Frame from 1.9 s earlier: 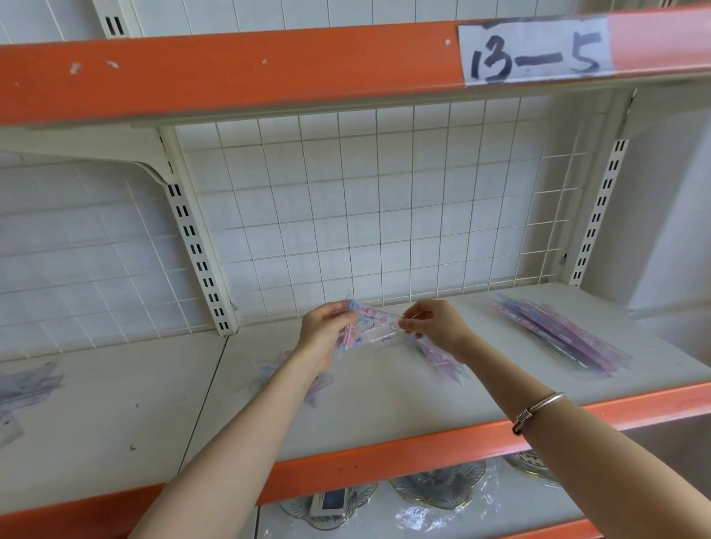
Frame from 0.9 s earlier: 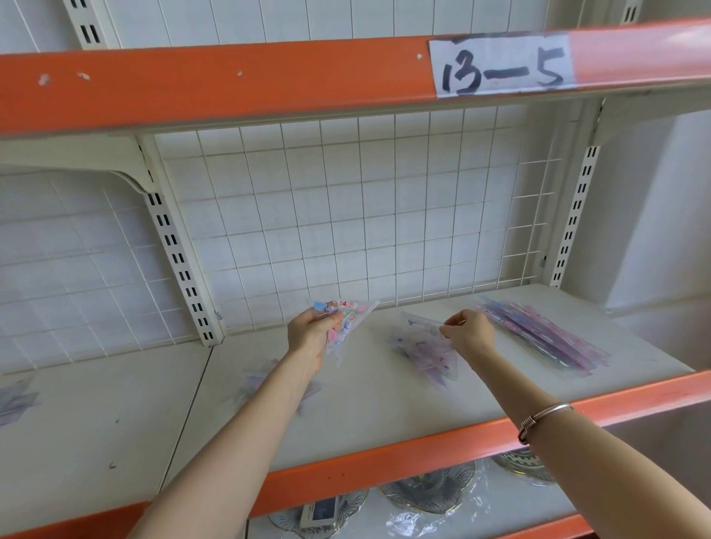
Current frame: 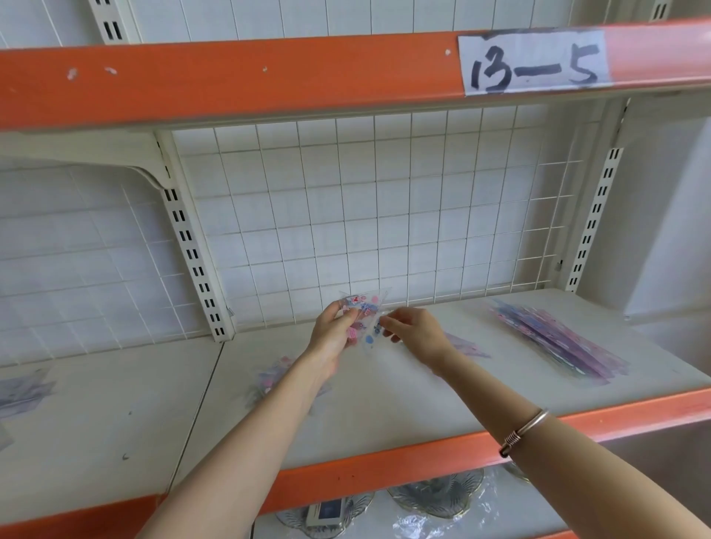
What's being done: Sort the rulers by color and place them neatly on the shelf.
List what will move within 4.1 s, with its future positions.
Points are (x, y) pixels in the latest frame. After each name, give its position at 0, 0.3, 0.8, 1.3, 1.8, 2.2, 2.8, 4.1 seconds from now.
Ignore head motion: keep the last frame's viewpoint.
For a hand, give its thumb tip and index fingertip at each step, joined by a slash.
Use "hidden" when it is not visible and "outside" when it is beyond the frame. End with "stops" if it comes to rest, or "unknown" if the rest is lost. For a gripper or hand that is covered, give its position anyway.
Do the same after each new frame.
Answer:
bunch of small pink and blue set squares: (362, 318) (350, 329) (282, 380) (282, 384) hidden hidden hidden hidden
left hand: (354, 309)/(358, 302) (349, 326)/(343, 313) (247, 340)/(246, 331) (212, 363)/(213, 355) (136, 410)/(137, 395) (26, 445)/(20, 428) outside outside
right hand: (382, 318)/(382, 328) (364, 327)/(365, 334) (299, 374)/(302, 380) (298, 367)/(303, 351) (221, 376)/(224, 362) (173, 399)/(173, 386) (12, 418)/(20, 403) outside

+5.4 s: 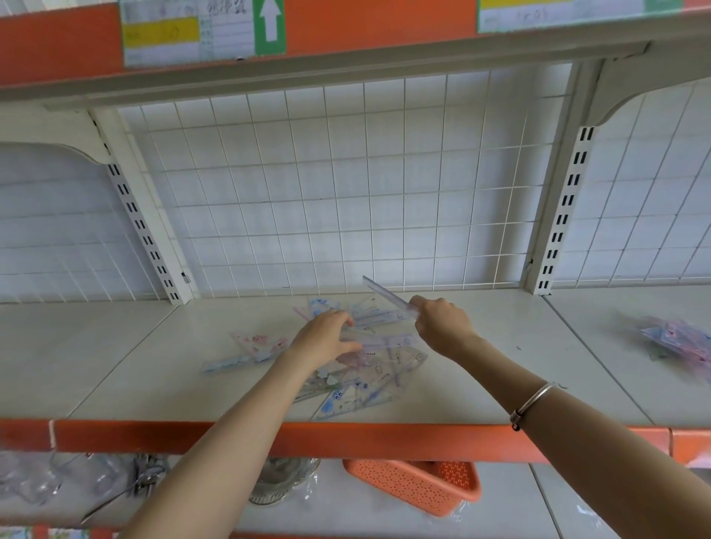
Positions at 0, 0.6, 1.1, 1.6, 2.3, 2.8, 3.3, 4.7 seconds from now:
clear purple straight ruler: (390, 296) (403, 296) (403, 299) (405, 299) (413, 287) (410, 275) (395, 290) hidden
bunch of purple straight rulers: (375, 340) (383, 318) (381, 324) (391, 330) (397, 319) (384, 299) (397, 308) (410, 312)
clear set square with purple edge: (407, 362) (407, 362) (407, 362) (407, 362) (407, 362) (407, 362) (407, 362) (436, 290)
left hand: (363, 342)/(354, 323) (377, 336)/(368, 316) (366, 337)/(363, 316) (378, 347)/(372, 325) (377, 334)/(376, 328) (383, 298)/(385, 287) (390, 312)/(401, 301) (399, 316)/(402, 302)
right hand: (427, 312)/(414, 303) (442, 314)/(429, 307) (441, 315)/(427, 307) (442, 317)/(428, 308) (450, 312)/(440, 304) (430, 302)/(421, 295) (412, 314)/(406, 302) (464, 317)/(461, 303)

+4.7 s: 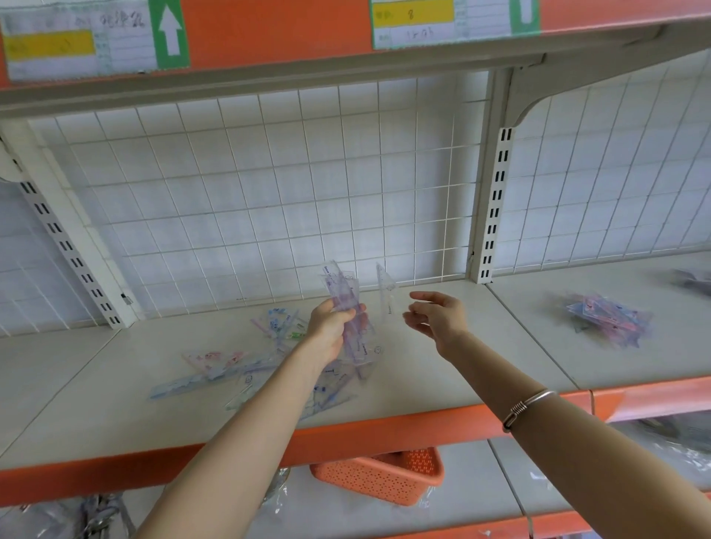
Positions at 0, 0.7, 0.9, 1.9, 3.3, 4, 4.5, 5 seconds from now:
bunch of purple straight rulers: (348, 312) (525, 297) (600, 286) (693, 276) (686, 276) outside outside outside
clear set square with purple edge: (387, 288) (557, 278) (628, 272) outside hidden hidden hidden hidden
clear pale set square: hidden hidden hidden hidden (655, 243) (685, 255) outside outside
left hand: (353, 317)/(356, 303) (529, 304)/(526, 293) (599, 293)/(603, 283) (697, 283)/(687, 269) (686, 282)/(664, 257) (692, 269)/(689, 262) outside outside
right hand: (414, 311)/(411, 298) (595, 305)/(585, 289) (671, 299)/(656, 282) outside (691, 281)/(704, 279) outside outside outside

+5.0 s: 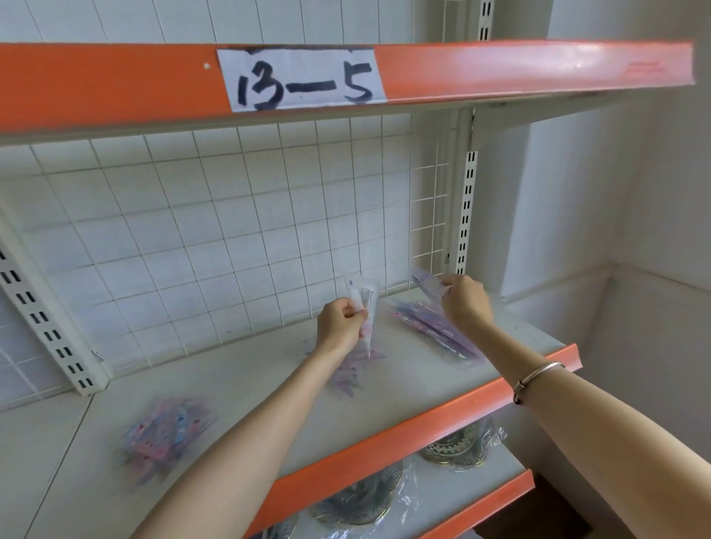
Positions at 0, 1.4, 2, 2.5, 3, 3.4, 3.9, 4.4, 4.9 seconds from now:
bunch of purple straight rulers: (438, 292) (455, 328) (455, 328) hidden hidden hidden hidden hidden hidden
clear pale set square: (362, 306) (318, 333) (326, 354) hidden hidden hidden hidden hidden hidden
left hand: (363, 314)/(361, 318) (318, 345)/(312, 335) (309, 351)/(302, 341) (170, 387)/(167, 379) outside outside outside outside outside
right hand: (458, 297)/(442, 286) (375, 324)/(371, 313) (367, 329)/(363, 320) (264, 353)/(261, 339) outside outside outside outside outside

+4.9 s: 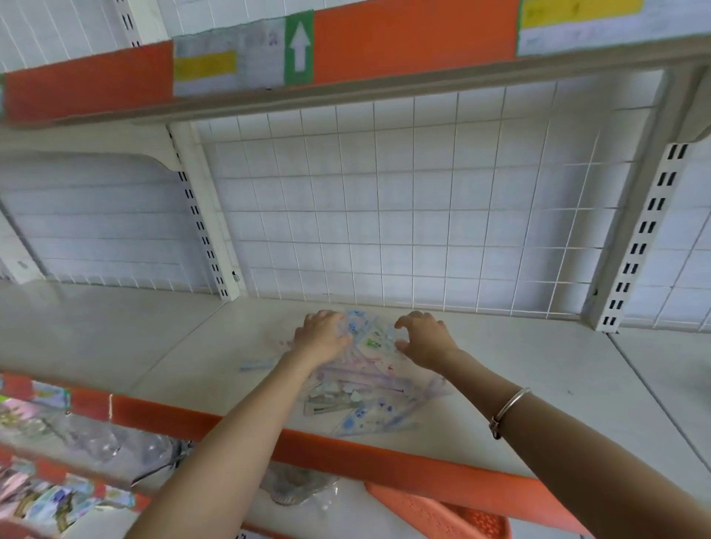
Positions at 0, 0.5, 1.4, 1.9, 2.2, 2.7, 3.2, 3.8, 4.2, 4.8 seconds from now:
clear set square with dark blue print: hidden (396, 335) (385, 322) (369, 325) (373, 327) (382, 330) (385, 327) (402, 311) (428, 302) (543, 320)
bunch of clear rulers with pink and blue print: (355, 372) (355, 372) (355, 372) (355, 372) (355, 372) (362, 373) (353, 357) (362, 339) (384, 314) (481, 299)
small set square with light blue print: (354, 322) (367, 326) (350, 318) (326, 357) (346, 361) (351, 359) (346, 344) (349, 329) (362, 311) (448, 299)
left hand: (350, 332)/(343, 311) (372, 334)/(359, 338) (331, 324)/(345, 315) (312, 362)/(325, 353) (340, 378)/(346, 347) (352, 384)/(350, 346) (356, 371)/(342, 351) (357, 346)/(348, 338) (369, 323)/(353, 323) (465, 311)/(447, 311)
right hand: (396, 338)/(395, 321) (387, 341)/(400, 331) (398, 324)/(392, 322) (382, 326)/(375, 323) (386, 328)/(379, 325) (399, 331)/(391, 330) (402, 329)/(394, 328) (418, 313)/(410, 314) (448, 310)/(438, 309) (564, 334)/(549, 329)

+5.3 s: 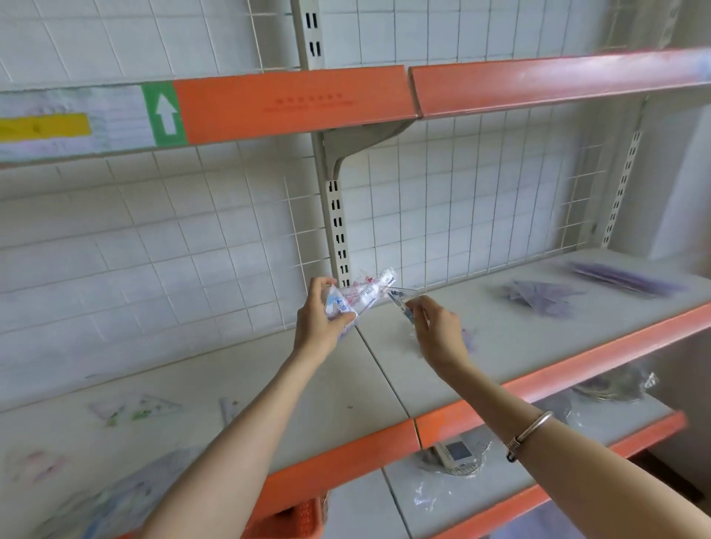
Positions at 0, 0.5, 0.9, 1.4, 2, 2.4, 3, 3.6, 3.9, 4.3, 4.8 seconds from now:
clear set square with dark blue print: (402, 302) (522, 289) (573, 286) (564, 255) (547, 274) (543, 293) hidden hidden hidden hidden hidden
bunch of clear rulers with pink and blue print: (363, 296) (496, 282) (550, 272) (532, 272) (519, 257) (541, 266) (541, 262) (509, 278) (519, 280) (537, 275) (555, 269)
small set square with light blue print: (336, 303) hidden hidden hidden hidden (518, 259) (523, 277) (528, 275) (542, 293) (543, 293) hidden
left hand: (351, 313)/(336, 285) (475, 301)/(489, 296) (529, 286)/(542, 281) (539, 264)/(547, 258) (506, 249)/(518, 237) (526, 259)/(537, 248) (530, 264)/(528, 249) (494, 277)/(485, 260) (504, 278)/(494, 263) (524, 275)/(513, 261) (533, 264)/(524, 253)
right hand: (420, 308)/(409, 311) (543, 294)/(529, 298) (588, 289)/(576, 285) (582, 260)/(578, 252) (563, 279)/(560, 268) (549, 295)/(546, 288) (539, 280)/(539, 282) (536, 288)/(544, 287) (556, 292)/(557, 294) (556, 290)/(560, 285) (546, 296)/(551, 291)

